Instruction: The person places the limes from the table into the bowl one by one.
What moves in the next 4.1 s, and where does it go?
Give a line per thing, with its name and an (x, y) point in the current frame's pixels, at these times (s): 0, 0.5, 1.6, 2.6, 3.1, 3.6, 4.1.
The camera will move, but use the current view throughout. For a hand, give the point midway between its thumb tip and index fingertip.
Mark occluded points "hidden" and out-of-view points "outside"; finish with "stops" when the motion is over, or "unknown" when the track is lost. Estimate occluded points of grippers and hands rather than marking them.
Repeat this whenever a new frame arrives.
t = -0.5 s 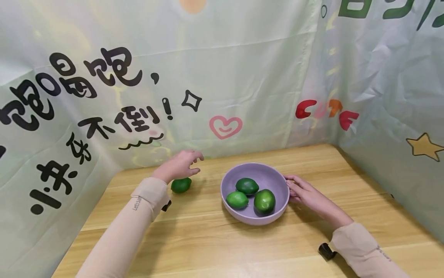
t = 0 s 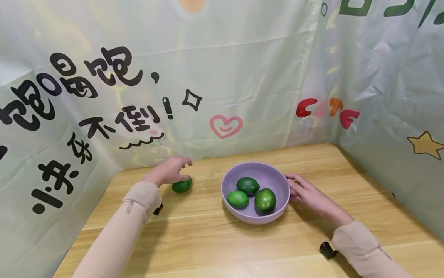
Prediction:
small green lime: (182, 185) (183, 184) (181, 184) (181, 184) (183, 182) (189, 177) (196, 170)
left hand: (194, 173) (191, 180) (189, 184) (189, 184) (191, 183) (197, 178) (204, 171)

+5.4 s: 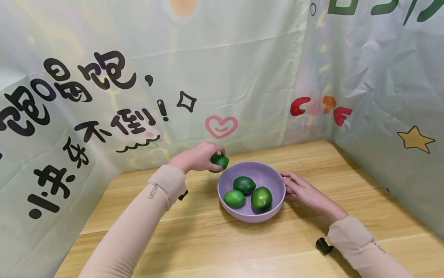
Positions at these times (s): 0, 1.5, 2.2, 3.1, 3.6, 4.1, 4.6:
small green lime: (219, 162) (253, 169) (261, 172) (264, 180) (263, 184) stops
left hand: (226, 164) (261, 173) (269, 177) (272, 183) (270, 187) (268, 186) (259, 179)

